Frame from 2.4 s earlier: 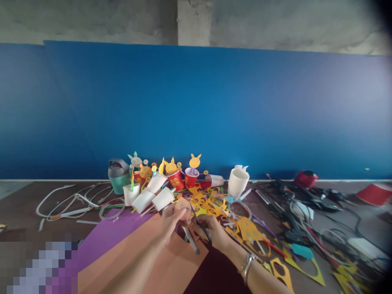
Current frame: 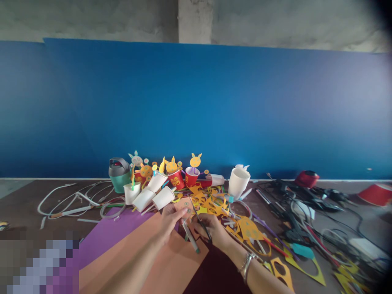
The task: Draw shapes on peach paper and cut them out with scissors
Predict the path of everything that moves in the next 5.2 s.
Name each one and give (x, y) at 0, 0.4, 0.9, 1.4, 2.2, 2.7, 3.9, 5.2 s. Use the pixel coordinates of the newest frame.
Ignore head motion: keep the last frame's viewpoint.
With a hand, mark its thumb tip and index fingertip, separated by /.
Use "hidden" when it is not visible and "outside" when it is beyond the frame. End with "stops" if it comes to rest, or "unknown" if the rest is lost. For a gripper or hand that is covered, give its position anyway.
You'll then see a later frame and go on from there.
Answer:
left hand: (189, 207)/(190, 210) (188, 207)/(191, 205) (188, 206)/(190, 202) (189, 207)/(192, 203) (188, 206)/(191, 203) (188, 206)/(190, 203) (189, 207)/(192, 205) (187, 206)/(190, 206)

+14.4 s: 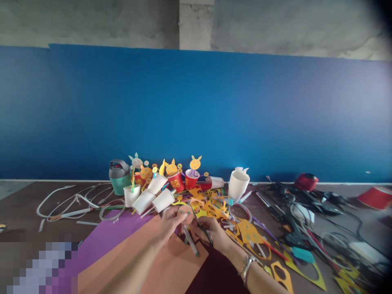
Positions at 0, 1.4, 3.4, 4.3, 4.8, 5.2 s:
small peach paper cutout: (186, 214) (186, 213) (181, 206) (188, 216) (183, 216) (183, 210)
scissors: (199, 223) (199, 223) (200, 225) (210, 205) (211, 216) (212, 215)
left hand: (188, 212)/(189, 217) (188, 211)/(189, 215) (182, 208)/(182, 205) (185, 212)/(185, 206) (179, 212)/(181, 207) (180, 209)/(180, 204)
right hand: (193, 230)/(195, 233) (191, 232)/(194, 233) (200, 228)/(196, 216) (210, 210)/(212, 205) (215, 222)/(212, 208) (212, 219)/(214, 210)

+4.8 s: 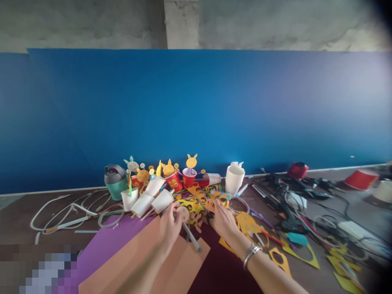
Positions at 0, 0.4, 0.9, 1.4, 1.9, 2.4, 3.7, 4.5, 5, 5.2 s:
small peach paper cutout: (183, 215) (182, 209) (182, 208) (182, 208) (184, 210) (188, 214) (198, 227) stops
white paper cup with straws: (162, 201) (162, 201) (162, 201) (162, 201) (162, 201) (162, 201) (162, 201) (164, 199) (173, 198) (170, 198)
right hand: (214, 217)/(211, 204) (212, 214)/(213, 206) (201, 222)/(194, 222) (197, 231)/(200, 231) (201, 228)/(202, 227) (206, 220)/(205, 223) (205, 213)/(203, 215) (208, 211)/(205, 211) (202, 227)/(201, 221) (203, 223)/(201, 218)

